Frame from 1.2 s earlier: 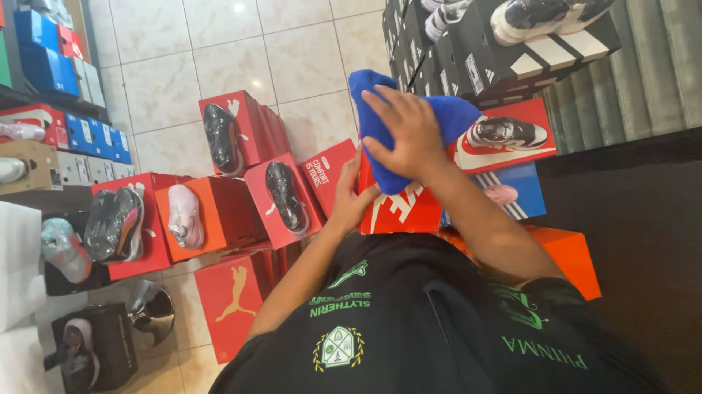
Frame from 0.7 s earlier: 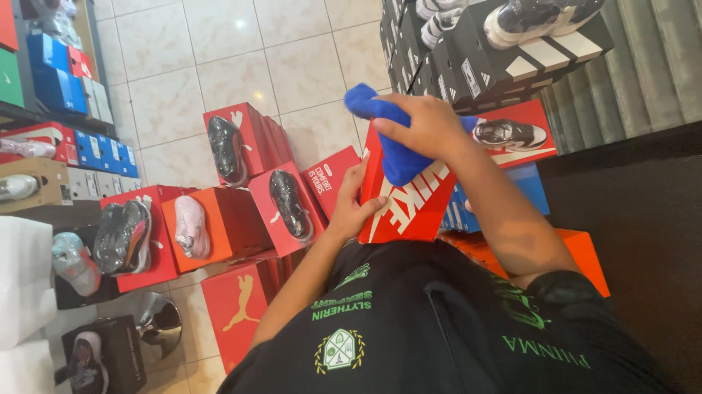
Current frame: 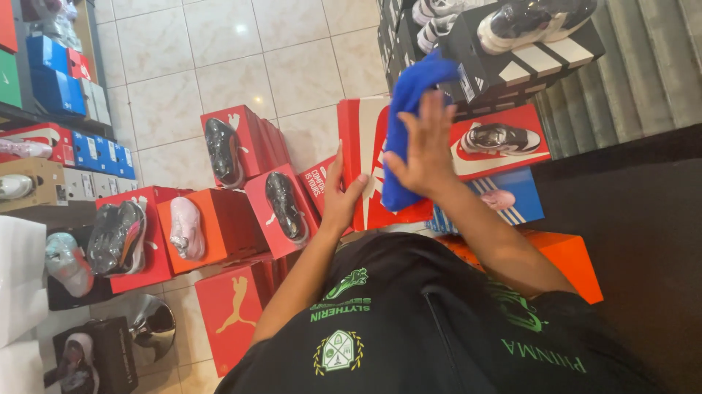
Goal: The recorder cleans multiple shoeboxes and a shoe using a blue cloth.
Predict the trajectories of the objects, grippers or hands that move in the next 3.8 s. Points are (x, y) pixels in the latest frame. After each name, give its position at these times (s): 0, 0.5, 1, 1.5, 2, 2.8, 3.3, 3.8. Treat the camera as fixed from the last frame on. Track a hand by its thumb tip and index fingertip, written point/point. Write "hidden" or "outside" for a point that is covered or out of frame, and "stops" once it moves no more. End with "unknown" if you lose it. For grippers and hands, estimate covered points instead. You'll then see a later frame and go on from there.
red Nike shoebox: (384, 162) (389, 157) (363, 147) (369, 155) (389, 144) (379, 129) (360, 139) (388, 184)
blue cloth: (412, 131) (386, 137) (404, 142) (420, 145) (439, 150) (469, 127) (441, 156) (467, 164)
left hand: (365, 175)/(339, 143) (356, 176)/(339, 147) (343, 168)/(317, 138) (346, 177)/(336, 140) (369, 166)/(352, 131) (380, 180)/(336, 152) (372, 190)/(324, 166) (334, 191)/(302, 154)
right hand: (382, 154)/(398, 112) (350, 204)/(333, 159) (376, 188)/(366, 147) (403, 158)/(420, 103) (429, 145)/(442, 100) (478, 141)/(446, 117) (419, 163)/(441, 121) (446, 171)/(437, 134)

